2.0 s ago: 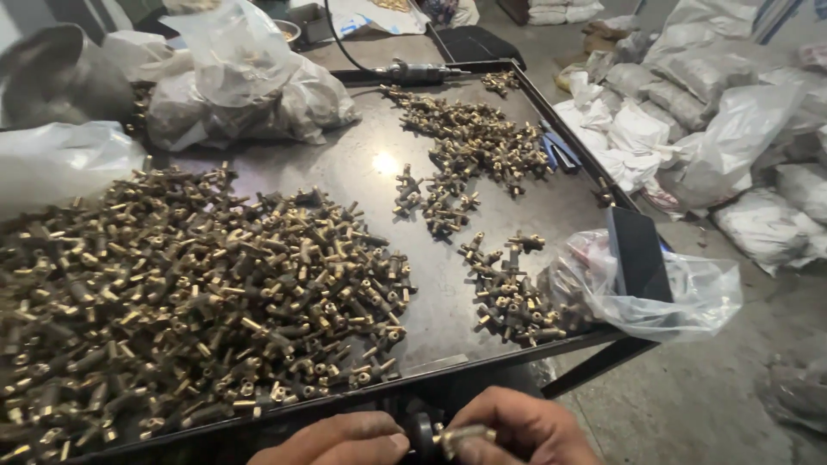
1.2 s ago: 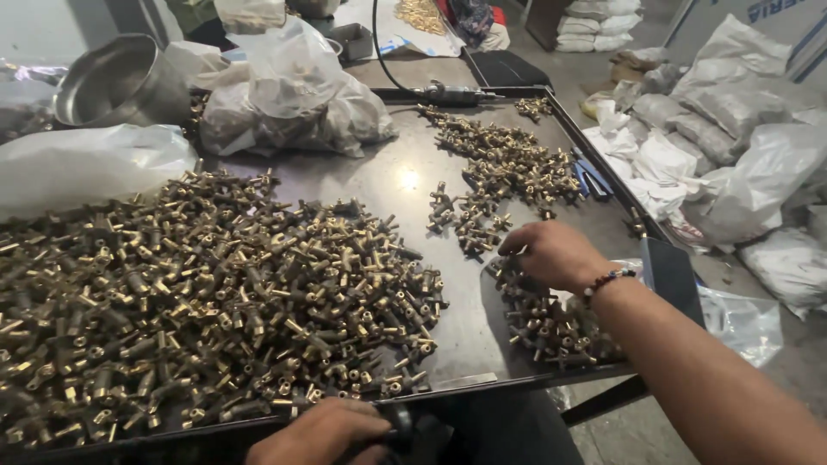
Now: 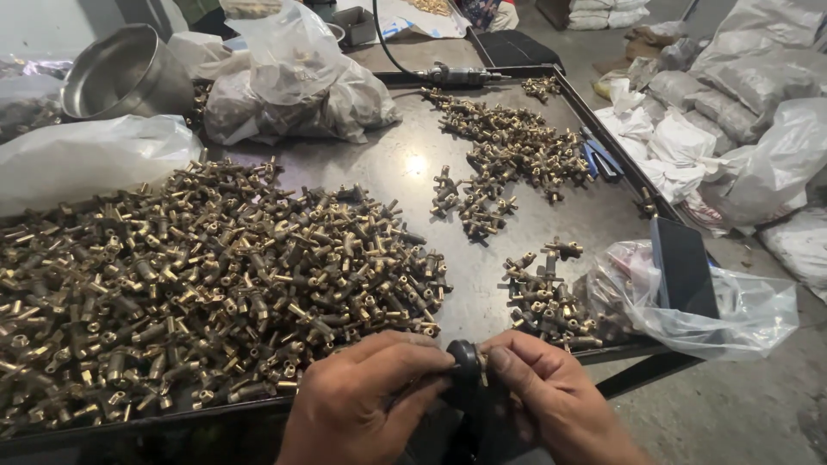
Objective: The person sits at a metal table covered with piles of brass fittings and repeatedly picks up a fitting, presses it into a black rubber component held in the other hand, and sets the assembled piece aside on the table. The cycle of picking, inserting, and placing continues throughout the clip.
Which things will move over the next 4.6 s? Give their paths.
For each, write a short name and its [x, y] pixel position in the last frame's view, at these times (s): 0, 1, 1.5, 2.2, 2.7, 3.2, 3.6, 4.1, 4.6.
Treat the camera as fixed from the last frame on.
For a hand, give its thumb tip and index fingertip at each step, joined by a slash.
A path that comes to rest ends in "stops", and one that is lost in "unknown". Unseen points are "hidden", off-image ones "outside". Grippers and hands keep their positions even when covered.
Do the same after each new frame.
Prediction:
black round knob tool: [463, 363] [452, 385] [383, 353] [397, 364] [371, 381] [392, 394] [401, 401] [417, 342] [440, 363]
brass valve fitting: [486, 363] [481, 393] [413, 354] [448, 364] hidden hidden hidden hidden hidden
brass valve fitting: hidden hidden hidden hidden hidden [467, 231] [467, 250] [467, 337] [472, 360]
left hand: [438, 386]/[444, 360] [418, 405]/[434, 384] [356, 384]/[353, 359] [380, 390]/[373, 373] [355, 400]/[347, 378] [380, 418]/[374, 396] [384, 423]/[377, 401] [401, 364]/[397, 339] [421, 378]/[420, 355]
right hand: [499, 357]/[477, 371] [482, 380]/[474, 398] [418, 356]/[414, 374] [470, 357]/[461, 365] [439, 217]/[437, 198] [459, 224]/[468, 218] [469, 256]/[457, 249] [488, 340]/[470, 332] [492, 356]/[471, 359]

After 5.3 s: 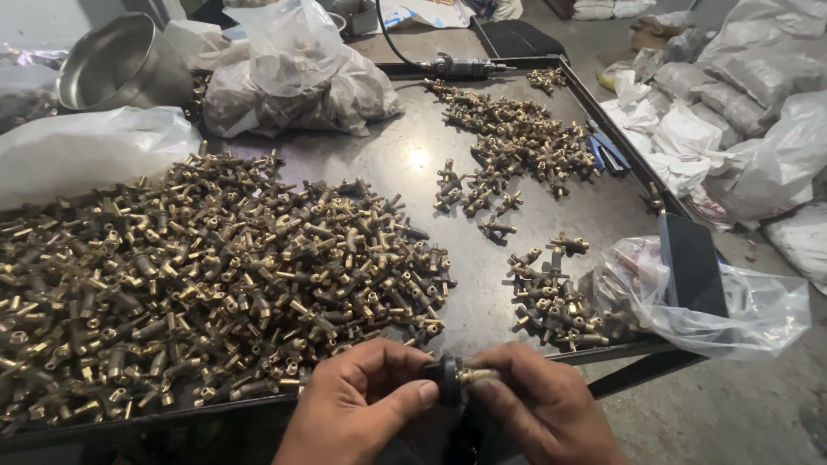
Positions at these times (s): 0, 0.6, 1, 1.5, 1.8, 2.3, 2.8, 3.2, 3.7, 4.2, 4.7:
black round knob tool: [447, 381] [410, 358] [389, 374] [417, 351] [442, 337] [460, 370] [461, 371] [461, 377] [412, 346] [424, 359] [425, 333]
brass valve fitting: [473, 376] [456, 312] hidden hidden hidden hidden hidden hidden hidden hidden hidden
brass valve fitting: [496, 230] [496, 230] [488, 223] [488, 244] [476, 338] [480, 369] [490, 371] [491, 379] hidden hidden hidden
brass valve fitting: [509, 200] [509, 200] [509, 200] [509, 200] [509, 200] [509, 200] [509, 200] [509, 200] [509, 200] [506, 194] [490, 278]
left hand: [426, 391]/[431, 365] [391, 381]/[390, 365] [369, 397]/[368, 378] [398, 375]/[393, 349] [425, 354]/[421, 332] [440, 383]/[440, 358] [437, 383]/[440, 358] [441, 396]/[436, 371] [397, 364]/[389, 344] [412, 375]/[404, 358] [412, 349]/[404, 333]
right hand: [483, 388]/[474, 374] [470, 310]/[461, 338] [486, 221]/[498, 197] [487, 249]/[487, 242] [490, 353]/[468, 339] [488, 389]/[479, 363] [497, 387]/[483, 376] [495, 392]/[483, 379] [439, 232]/[433, 179] [504, 205]/[497, 187] [499, 270]/[494, 264]

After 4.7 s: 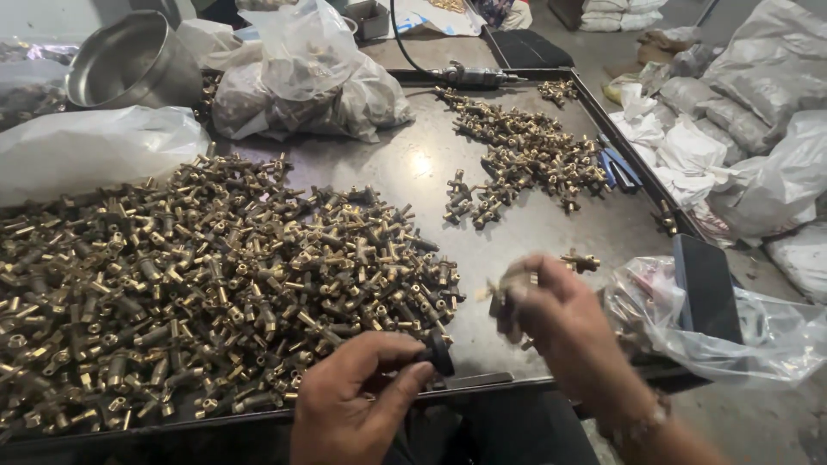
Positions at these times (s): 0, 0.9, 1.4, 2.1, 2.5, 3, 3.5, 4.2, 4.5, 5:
black round knob tool: [438, 354] [475, 395] [464, 403] [444, 371] [455, 365] [451, 358] [477, 349] [494, 397] [488, 397] [466, 370]
brass valve fitting: [504, 298] [499, 386] [495, 398] [467, 255] hidden hidden hidden hidden hidden hidden
brass valve fitting: [485, 214] [485, 214] [485, 214] [485, 214] [481, 206] [492, 223] [510, 346] [511, 389] [505, 393] [528, 357]
left hand: [424, 371]/[416, 354] [457, 411]/[453, 385] [441, 415]/[447, 392] [424, 386]/[425, 367] [436, 381]/[436, 360] [438, 374]/[433, 355] [461, 365]/[456, 345] [474, 400]/[477, 385] [467, 405]/[468, 385] [446, 390]/[447, 370]
right hand: [513, 291]/[507, 284] [504, 396]/[494, 379] [501, 420]/[497, 390] [502, 274]/[483, 239] [458, 218]/[481, 195] [495, 228]/[487, 222] [532, 340]/[517, 350] [526, 402]/[513, 384] [517, 399]/[504, 386] [540, 353]/[523, 360]

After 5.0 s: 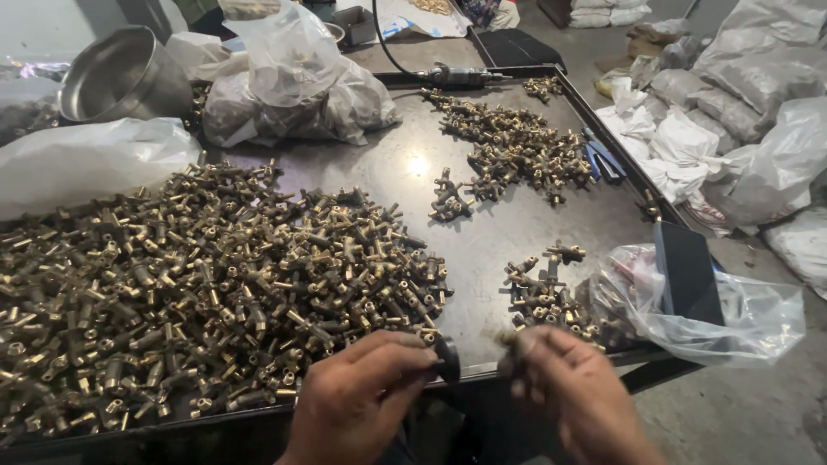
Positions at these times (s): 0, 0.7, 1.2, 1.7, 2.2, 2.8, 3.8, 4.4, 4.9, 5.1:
black round knob tool: [446, 358] [440, 340] [443, 339] [424, 329] [444, 353] [441, 387] [410, 333] [419, 328] stops
brass valve fitting: [447, 213] [437, 201] [463, 232] [472, 310] [480, 351] [467, 383] [493, 306] hidden hidden hidden
brass valve fitting: hidden hidden hidden hidden hidden hidden [437, 208] [437, 208] [433, 227] [436, 232]
left hand: [428, 378]/[428, 358] [427, 357]/[425, 340] [425, 358]/[425, 340] [410, 345]/[405, 328] [430, 368]/[425, 347] [423, 381]/[431, 373] [397, 352]/[393, 331] [409, 348]/[405, 333] stops
right hand: [523, 341]/[508, 349] [446, 209]/[443, 192] [455, 242]/[471, 224] [485, 311]/[482, 300] [493, 358]/[489, 344] [481, 405]/[478, 387] [501, 304]/[490, 296] [442, 169]/[417, 155] [461, 211]/[460, 195] [481, 213]/[469, 204]

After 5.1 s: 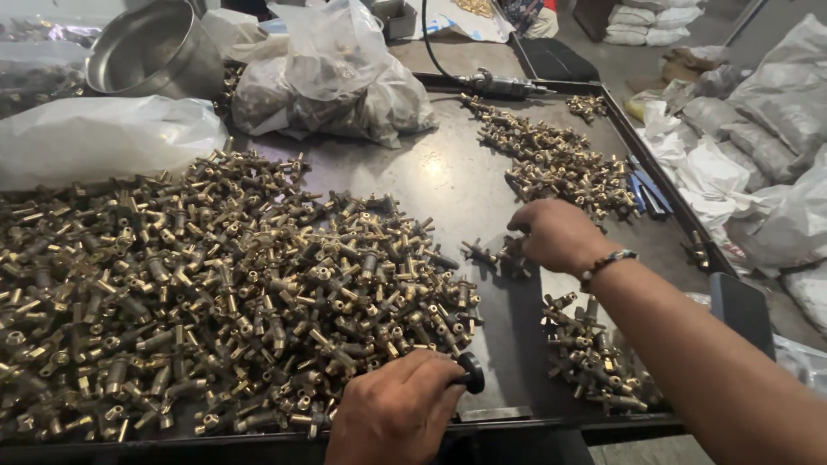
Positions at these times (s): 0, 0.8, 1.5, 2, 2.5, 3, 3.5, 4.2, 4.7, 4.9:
black round knob tool: [470, 372] [490, 384] [527, 442] [535, 437] [527, 449] [491, 398] [484, 388] [506, 397] [504, 420] [529, 430]
brass valve fitting: [516, 242] [538, 381] [534, 422] [543, 425] [548, 439] hidden hidden hidden hidden hidden
brass valve fitting: [479, 253] [479, 253] [479, 253] [479, 253] [479, 253] [479, 253] [484, 246] [522, 391] [535, 419] [537, 414]
brass valve fitting: [512, 261] [529, 282] stops
left hand: [459, 390]/[456, 374] [477, 399]/[471, 378] [503, 443]/[505, 420] [509, 447]/[512, 423] outside/[506, 438] [470, 411]/[472, 394] [464, 402]/[465, 383] [485, 410]/[489, 388] [484, 421]/[489, 402] [503, 435]/[505, 415]
right hand: [527, 239]/[514, 227] [554, 375]/[540, 363] [537, 431]/[523, 412] [548, 428]/[534, 434] [548, 443]/[531, 439] [494, 244]/[499, 206] [477, 253]/[484, 247] [544, 384]/[525, 387] [539, 437]/[528, 415] [545, 407]/[529, 426]

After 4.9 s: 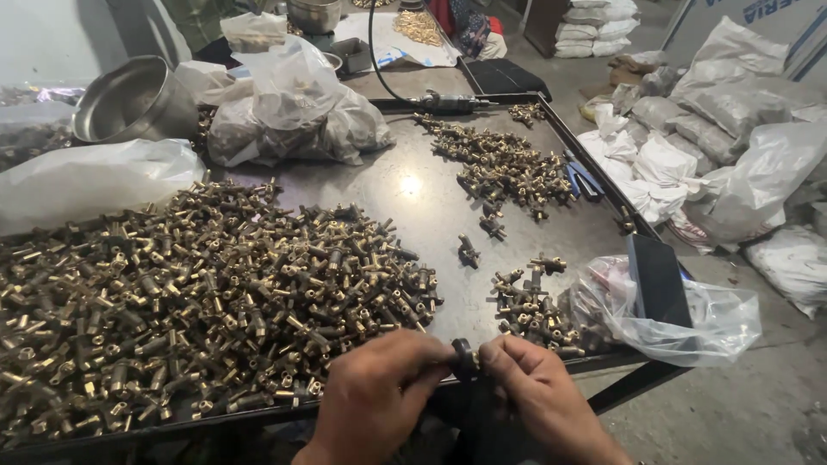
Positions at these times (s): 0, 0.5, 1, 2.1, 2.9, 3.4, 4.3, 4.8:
black round knob tool: [463, 359] [451, 369] [418, 339] [433, 334] [452, 347] [441, 373] [444, 374] [421, 345]
brass valve fitting: [468, 252] [468, 252] [468, 252] [467, 338] [479, 351] [463, 373] [475, 374] hidden
left hand: [442, 367]/[442, 350] [432, 386]/[433, 364] [403, 352]/[401, 336] [420, 346]/[416, 328] [437, 358]/[436, 338] [422, 369]/[430, 359] [425, 388]/[422, 368] [407, 358]/[402, 339]
right hand: [489, 353]/[480, 372] [485, 379]/[477, 375] [428, 200]/[429, 175] [475, 332]/[460, 338] [489, 353]/[475, 356] [471, 384]/[468, 364] [476, 388]/[464, 381] [463, 188]/[457, 152]

